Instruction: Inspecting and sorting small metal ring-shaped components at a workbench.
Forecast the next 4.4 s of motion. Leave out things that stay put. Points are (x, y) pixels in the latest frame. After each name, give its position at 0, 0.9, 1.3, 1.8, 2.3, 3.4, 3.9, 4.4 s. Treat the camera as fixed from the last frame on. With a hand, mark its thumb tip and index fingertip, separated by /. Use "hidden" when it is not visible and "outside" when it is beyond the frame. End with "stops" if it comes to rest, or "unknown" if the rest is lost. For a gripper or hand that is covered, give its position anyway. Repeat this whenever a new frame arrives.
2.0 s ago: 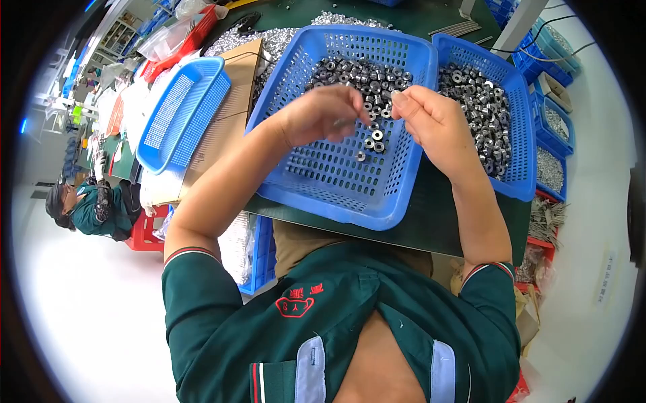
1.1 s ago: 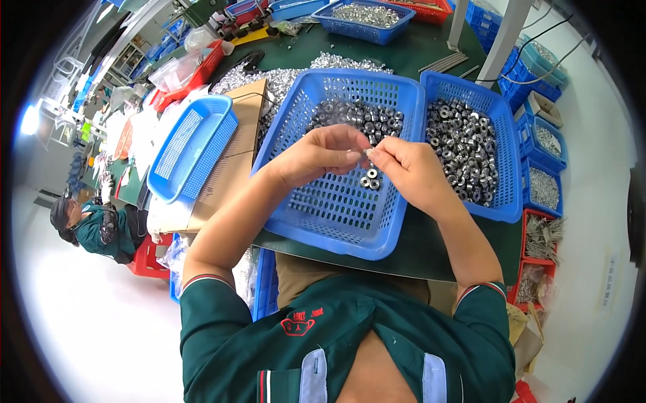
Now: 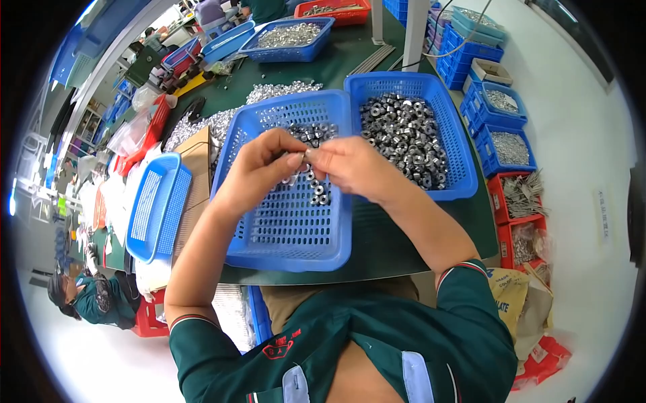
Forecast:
small metal gauge pin: (309, 155) (439, 95) (341, 128) (311, 191) (331, 187) (329, 182) (330, 178) (332, 174)
left hand: (300, 157)/(304, 150) (426, 164)/(438, 154) (259, 220)/(258, 212) (270, 228)/(266, 218) (281, 251)/(278, 238) (314, 199)/(325, 192) (317, 204)/(319, 192) (308, 194)/(318, 177)
right hand: (311, 155)/(321, 174) (446, 102)/(441, 112) (347, 134)/(347, 137) (313, 192)/(318, 192) (329, 189)/(336, 190) (327, 188)/(329, 188) unknown

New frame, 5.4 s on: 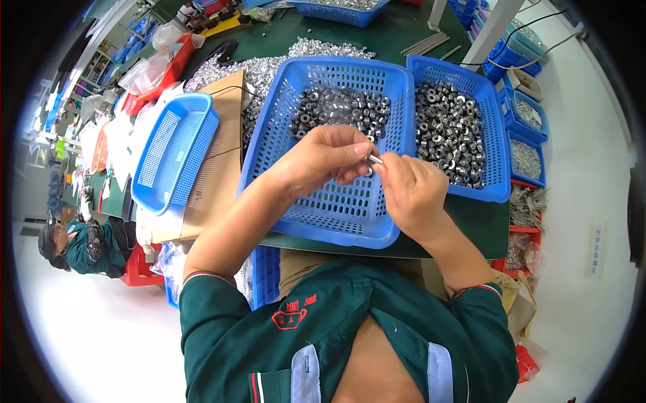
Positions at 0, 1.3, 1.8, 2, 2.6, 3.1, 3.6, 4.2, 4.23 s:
small metal gauge pin: (374, 159) (391, 107) (381, 123) (374, 128) (373, 134) (393, 110) (383, 122) (369, 133) (368, 134)
small metal ring: hidden (369, 169) (369, 169) (369, 169) (369, 169) (369, 169) (376, 130) (361, 129) (360, 130)
left hand: (366, 146)/(372, 154) (361, 164)/(360, 158) (363, 127)/(369, 121) (366, 126)/(369, 125) (367, 125)/(371, 130) (367, 158)/(366, 156) (371, 135)/(373, 132) (361, 123)/(364, 129) (360, 123)/(362, 129)
right hand: (377, 166)/(390, 170) (393, 110)/(393, 122) (385, 124)/(387, 128) (381, 131)/(382, 129) (377, 136)/(386, 136) (394, 110)/(395, 127) (386, 120)/(388, 127) (376, 136)/(381, 133) (375, 136)/(380, 133)

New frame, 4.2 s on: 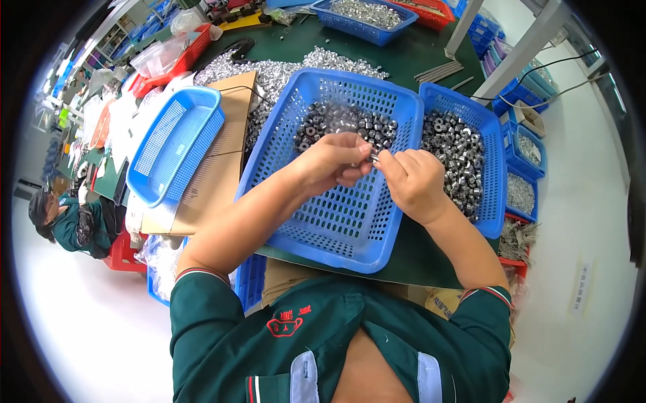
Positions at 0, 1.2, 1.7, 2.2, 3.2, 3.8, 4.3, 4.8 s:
small metal gauge pin: (374, 158) (408, 156) (410, 150) (388, 156) (381, 149) (383, 152) (382, 154) (378, 151)
left hand: (368, 146)/(369, 152) (440, 125)/(450, 123) (367, 152)/(370, 145) (358, 166)/(356, 164) (375, 148)/(368, 149) (352, 165)/(354, 157) (351, 162)/(352, 157) (365, 142)/(372, 146)
right hand: (381, 161)/(386, 159) (410, 163)/(415, 160) (412, 155)/(415, 157) (389, 158)/(395, 159) (382, 156)/(388, 164) stops

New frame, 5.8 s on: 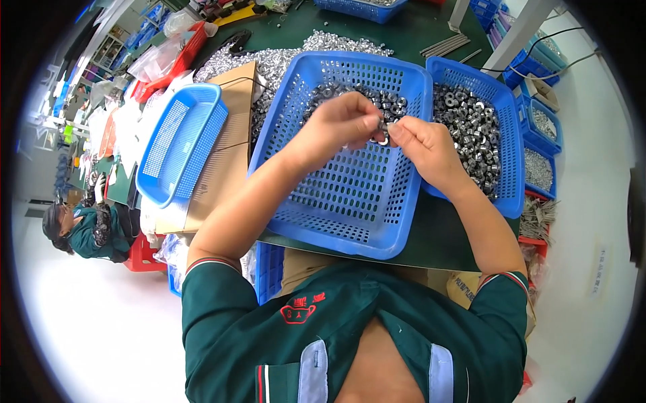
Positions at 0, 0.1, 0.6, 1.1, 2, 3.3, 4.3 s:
small metal gauge pin: (390, 126) (394, 123) (391, 130) (387, 134) (383, 136) (425, 137) (412, 127)
small metal ring: (382, 123) (358, 111) hidden hidden hidden hidden hidden
left hand: (372, 118)/(376, 117) (355, 105)/(360, 104) (336, 147)/(343, 138) (350, 152)/(347, 143) (376, 125)/(376, 132) (458, 99)/(463, 96) (363, 119)/(357, 95)
right hand: (392, 130)/(396, 143) (395, 127)/(399, 140) (391, 133)/(399, 143) (388, 137)/(398, 146) (385, 141)/(397, 146) (423, 141)/(426, 138) (412, 132)/(417, 133)

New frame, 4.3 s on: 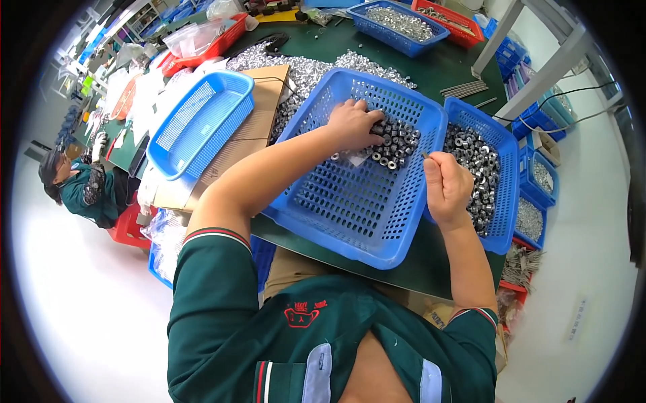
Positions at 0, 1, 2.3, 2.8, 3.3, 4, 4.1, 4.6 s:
small metal gauge pin: (426, 155) (412, 157) (400, 159) (398, 160) (416, 149) (412, 154) (410, 155) (396, 159)
left hand: (378, 142)/(377, 118) (358, 153)/(365, 143) (391, 164)/(397, 155) (395, 150)/(396, 157) (379, 137)/(382, 135) (380, 150)/(373, 152) (386, 140)/(386, 146) (392, 145)/(398, 151)
right hand: (425, 159)/(429, 162) (415, 159)/(421, 165) (405, 164)/(408, 161) (402, 166)/(409, 167) (415, 152)/(416, 165) (411, 156)/(415, 166) (411, 157)/(414, 166) (400, 164)/(407, 169)

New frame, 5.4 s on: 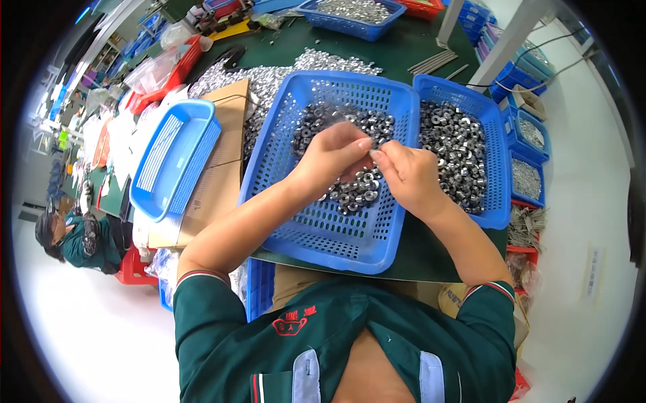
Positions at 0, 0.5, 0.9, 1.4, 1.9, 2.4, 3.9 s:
small metal gauge pin: (372, 151) (362, 177) (369, 175) (360, 180) (361, 174) (369, 159) (363, 164)
left hand: (366, 141)/(367, 146) (434, 131)/(436, 125) (440, 119)/(446, 110) (319, 192)/(324, 179) (343, 167)/(345, 159) (364, 151)/(359, 155) (355, 166)/(363, 161)
right hand: (375, 153)/(388, 163) (364, 188)/(379, 188) (369, 182)/(382, 180) (364, 184)/(378, 182) (365, 175)/(375, 174) (374, 165)/(385, 165) (371, 168)/(374, 168)

